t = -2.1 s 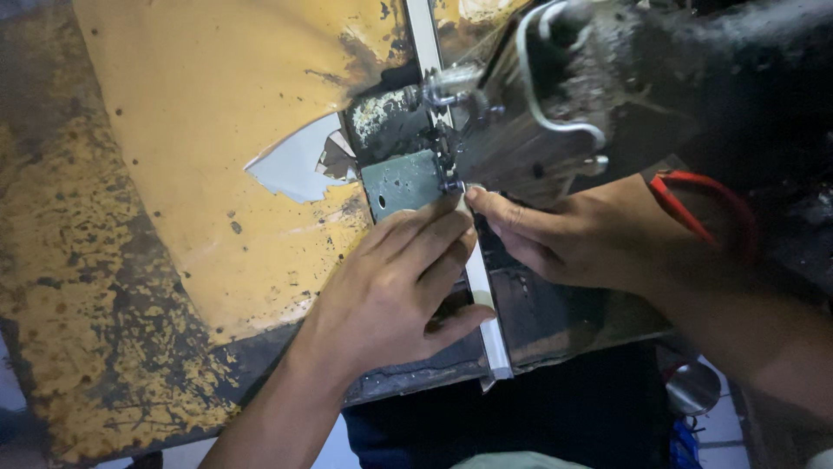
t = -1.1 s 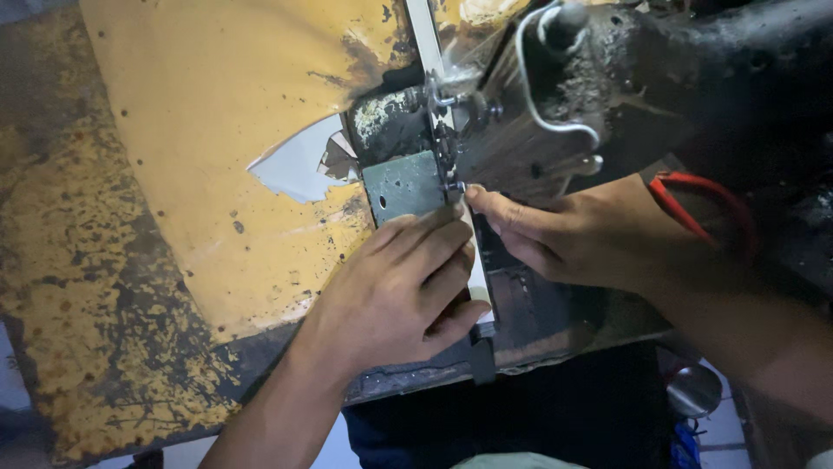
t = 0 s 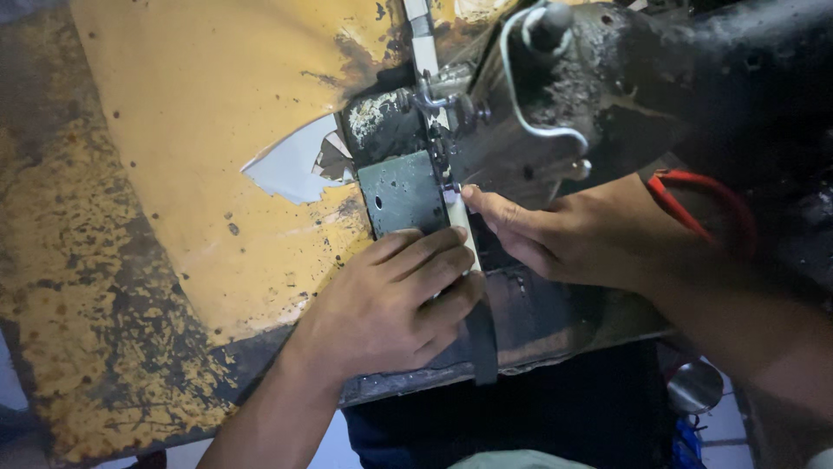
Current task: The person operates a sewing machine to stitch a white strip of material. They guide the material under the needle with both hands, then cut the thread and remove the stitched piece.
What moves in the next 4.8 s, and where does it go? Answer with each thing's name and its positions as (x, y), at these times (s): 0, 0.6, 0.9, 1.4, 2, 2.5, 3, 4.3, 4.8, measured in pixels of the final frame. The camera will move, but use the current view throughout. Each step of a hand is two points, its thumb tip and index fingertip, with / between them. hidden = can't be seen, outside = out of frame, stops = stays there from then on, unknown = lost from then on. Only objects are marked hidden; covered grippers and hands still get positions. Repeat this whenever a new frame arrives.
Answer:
long white and black strip: (461, 219) (459, 217) (456, 211) (458, 216) (469, 243) (465, 247) (466, 248) (468, 246) (465, 240)
left hand: (458, 314)/(471, 284) (479, 297)/(472, 262) (476, 284)/(480, 254) (474, 292)/(472, 249) (473, 276)/(455, 234) (463, 277)/(454, 228) (475, 306)/(457, 233) (468, 294)/(457, 226) (436, 294)/(457, 232)

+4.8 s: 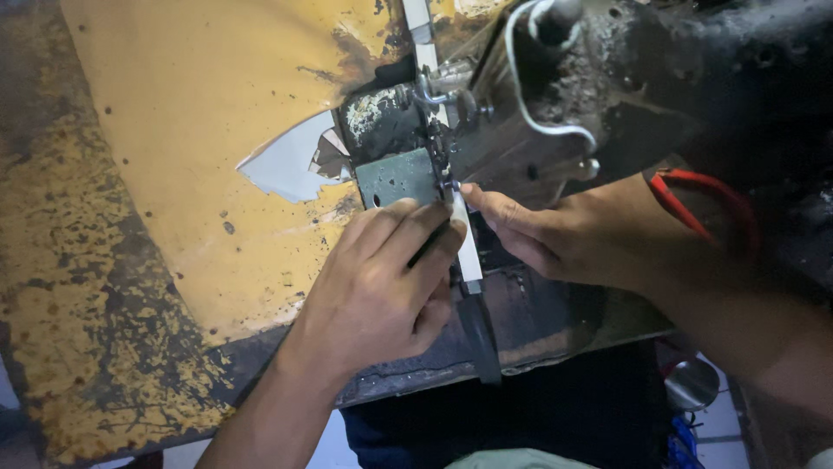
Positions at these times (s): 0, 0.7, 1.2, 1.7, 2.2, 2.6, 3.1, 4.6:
long white and black strip: (465, 234) (460, 217) (456, 217) (469, 250) (466, 243) stops
left hand: (435, 290)/(457, 226) (455, 282)/(468, 260) (466, 284)/(475, 264) (480, 285)/(460, 240) (469, 267)/(451, 215) (476, 289)/(454, 225) (475, 293)/(453, 228) (439, 286)/(459, 228)

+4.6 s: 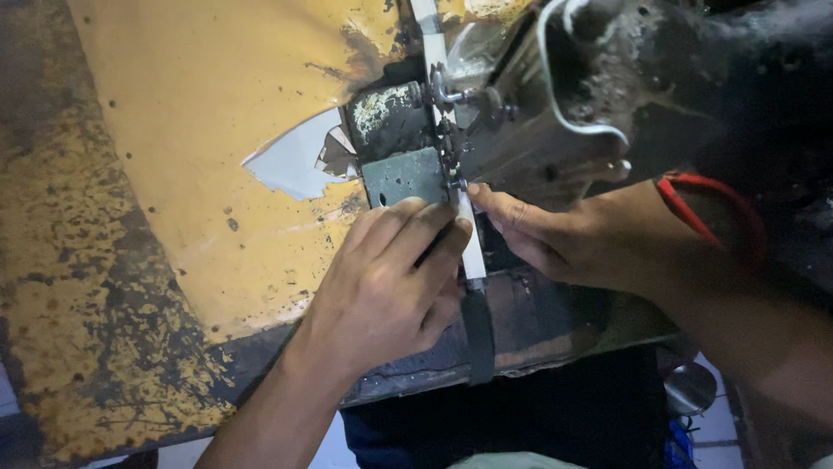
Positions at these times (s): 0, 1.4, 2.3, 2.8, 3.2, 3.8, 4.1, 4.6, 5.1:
long white and black strip: (471, 241) (466, 213) (472, 246) (473, 247) (471, 247) (468, 243) (468, 244) (468, 239) (466, 215)
left hand: (442, 284)/(463, 227) (469, 285)/(489, 245) (476, 270)/(459, 220) (474, 281)/(462, 221) (474, 281)/(461, 218) (461, 274)/(461, 216) (462, 270)/(460, 215) (449, 267)/(461, 218) (436, 299)/(459, 229)

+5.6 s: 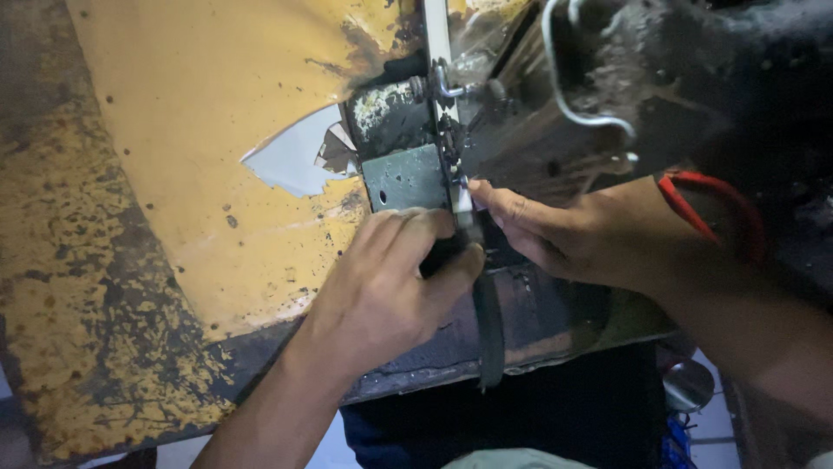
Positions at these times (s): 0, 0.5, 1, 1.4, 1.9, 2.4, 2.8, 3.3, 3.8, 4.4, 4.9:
long white and black strip: (462, 208) (463, 211) (476, 248) (467, 243) (471, 249) (469, 250) (469, 246) (471, 245) (468, 235) (463, 218) (462, 208)
left hand: (460, 281)/(471, 253) (474, 278)/(486, 239) (479, 272)/(466, 225) (468, 273)/(455, 221) (479, 300)/(460, 251) (469, 294)/(458, 250) (466, 287)/(457, 249) (465, 288)/(464, 248) (442, 303)/(461, 238) (448, 300)/(469, 255) (469, 285)/(465, 256)

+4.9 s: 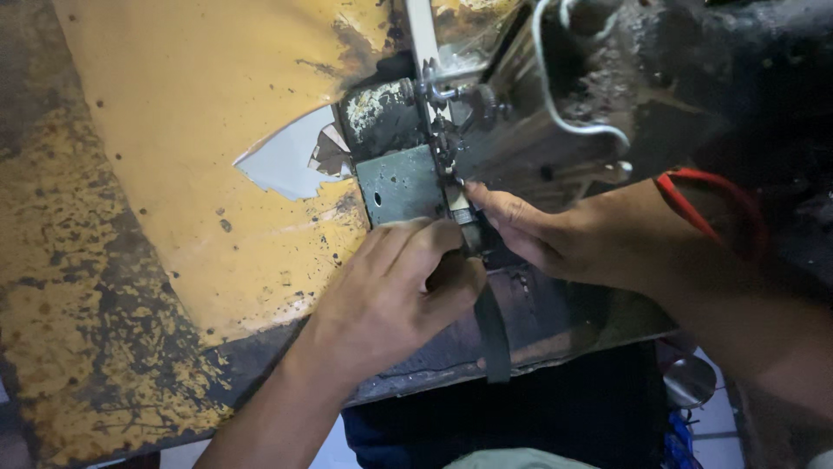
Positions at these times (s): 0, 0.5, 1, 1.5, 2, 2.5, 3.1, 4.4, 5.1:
long white and black strip: (459, 208) (467, 211) (465, 217) (476, 241) (472, 239) (464, 231) (465, 243) (468, 255) (462, 236)
left hand: (468, 286)/(463, 257) (470, 282)/(490, 238) (472, 272)/(476, 233) (473, 269)/(464, 224) (470, 270)/(463, 238) (473, 283)/(462, 262) (482, 287)/(476, 252) (480, 297)/(450, 251) (470, 271)/(447, 213)
right hand: (503, 230)/(474, 194) (505, 236)/(471, 197) (514, 237)/(479, 209) (515, 239)/(473, 204) (511, 241)/(471, 211) (510, 243)/(465, 213) (506, 239)/(467, 207) (508, 238)/(471, 204) (502, 232)/(465, 200)

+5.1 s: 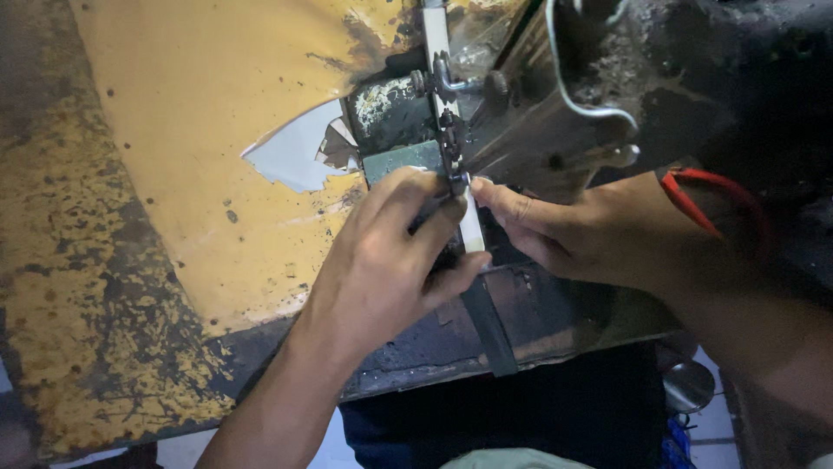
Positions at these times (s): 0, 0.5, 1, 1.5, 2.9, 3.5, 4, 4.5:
long white and black strip: (470, 228) (465, 214) (463, 211) (466, 228) (501, 247) (465, 323) (616, 389) outside
left hand: (477, 263)/(456, 204) (471, 240)/(442, 203) (470, 224)/(433, 195) (468, 215)/(428, 209) (457, 298)/(445, 264) (489, 443)/(506, 417) (544, 453)/(553, 385) outside
right hand: (510, 226)/(474, 193) (510, 226)/(479, 195) (513, 235)/(472, 201) (515, 243)/(482, 200) (518, 298)/(516, 280) outside/(491, 449) outside outside

